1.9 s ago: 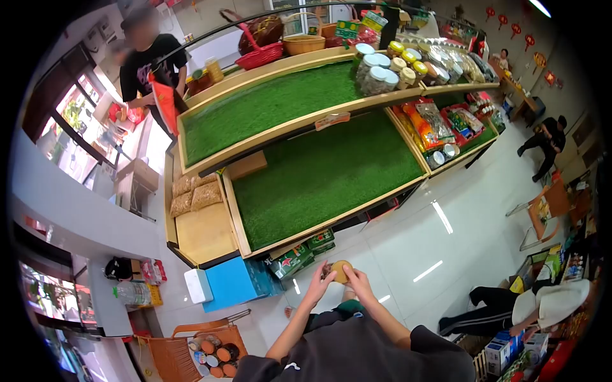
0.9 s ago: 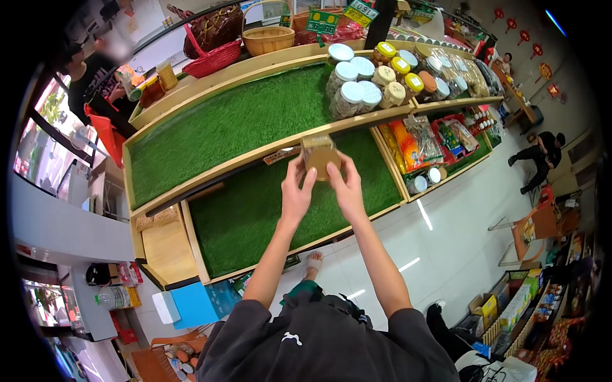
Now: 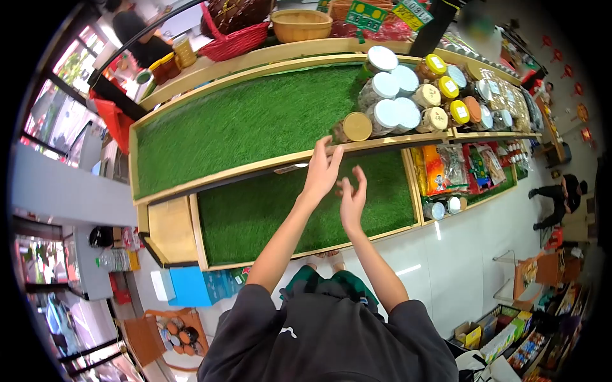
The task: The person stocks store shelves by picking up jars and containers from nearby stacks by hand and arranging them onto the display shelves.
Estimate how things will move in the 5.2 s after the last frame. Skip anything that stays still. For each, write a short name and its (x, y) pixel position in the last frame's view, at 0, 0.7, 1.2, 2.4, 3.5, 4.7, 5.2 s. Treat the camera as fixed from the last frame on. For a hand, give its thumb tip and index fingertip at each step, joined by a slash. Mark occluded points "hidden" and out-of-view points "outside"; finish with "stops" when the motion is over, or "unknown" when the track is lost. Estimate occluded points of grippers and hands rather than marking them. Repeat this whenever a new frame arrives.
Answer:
white rectangular container: (163, 285) (163, 285) (163, 285) (163, 285) (161, 286) (282, 339) (315, 307)
left hand: (341, 148)/(330, 140) (274, 332)/(278, 333) (272, 342)/(273, 341) (191, 342)/(193, 341) (162, 295)/(167, 296) (276, 335)/(281, 327) (304, 301)/(315, 290)
right hand: (344, 180)/(358, 167) (378, 271)/(378, 271) (313, 274)/(316, 270) (203, 292)/(207, 293) (156, 290)/(168, 290) (281, 353)/(285, 343) (315, 326)/(329, 311)

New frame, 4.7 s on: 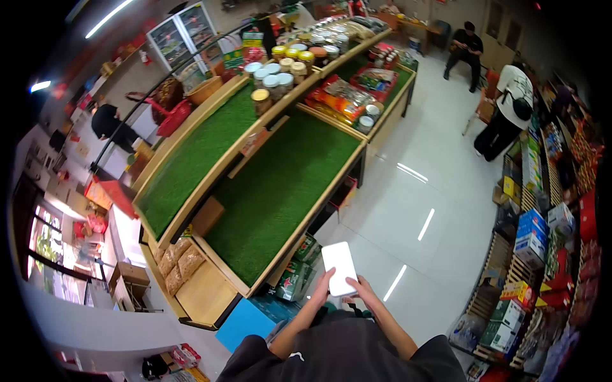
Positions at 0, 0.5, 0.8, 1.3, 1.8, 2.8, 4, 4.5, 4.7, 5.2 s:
white rectangular container: (339, 268) (317, 188) (271, 136) (225, 94) (239, 91) (238, 96) stops
left hand: (332, 270)/(335, 270) (308, 189)/(315, 190) (262, 142)/(268, 144) (222, 87)/(224, 96) (237, 86)/(238, 95) (234, 95)/(236, 108) (406, 333)/(407, 330) (352, 369)/(355, 365) (315, 379)/(315, 377) outside
right hand: (349, 279)/(350, 278) (330, 197)/(336, 191) (287, 135)/(293, 128) (326, 109)/(320, 109) (311, 105)/(306, 105) (344, 137)/(344, 141) (322, 282)/(324, 280) (301, 293)/(304, 288) (277, 327)/(281, 324) (282, 348)/(285, 341)

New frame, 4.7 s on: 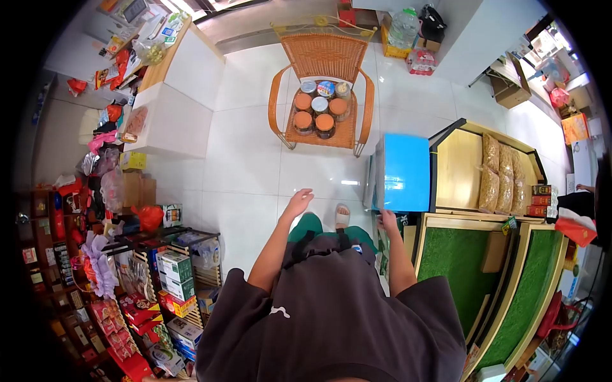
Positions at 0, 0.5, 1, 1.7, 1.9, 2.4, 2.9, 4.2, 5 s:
clear jar with orange lid and pink label: (303, 122) (303, 122) (303, 122) (292, 121) (294, 103) (346, 131) (370, 296) (478, 375) (494, 376)
left hand: (312, 194)/(311, 189) (290, 151)/(290, 154) (291, 124)/(292, 130) (282, 117)/(285, 122) (289, 105)/(285, 100) (328, 151)/(352, 107) (367, 272)/(386, 264) (474, 361)/(485, 350) (495, 366)/(501, 353)
right hand: (381, 209)/(379, 211) (362, 189)/(364, 194) (313, 130)/(315, 136) (291, 122)/(303, 127) (291, 111)/(305, 112) (351, 157)/(353, 153) (348, 284)/(387, 305) (472, 361)/(480, 375) (493, 363)/(496, 373)

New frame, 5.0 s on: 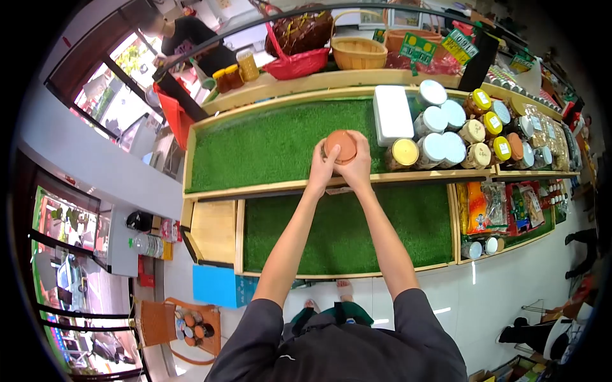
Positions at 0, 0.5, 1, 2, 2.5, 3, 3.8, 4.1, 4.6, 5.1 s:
clear jar with orange lid and pink label: (339, 148) (328, 166) (290, 219) stops
dark-filled jar with orange lid: (203, 330) (203, 330) (203, 330) (203, 330) (203, 330) (205, 329) (215, 356) (210, 375) outside outside
left hand: (338, 146)/(328, 139) (337, 156)/(327, 141) (269, 365)/(269, 363) outside (211, 377)/(215, 375) (217, 366)/(219, 365) (211, 374)/(213, 371) (195, 373)/(205, 370) (214, 375)/(228, 376) outside
right hand: (330, 158)/(350, 133) (329, 158)/(348, 133) (256, 315)/(257, 297) (245, 328)/(245, 321) (201, 339)/(204, 324) (204, 335)/(205, 321) (211, 358)/(219, 350) (210, 377)/(217, 369) outside/(232, 379) outside

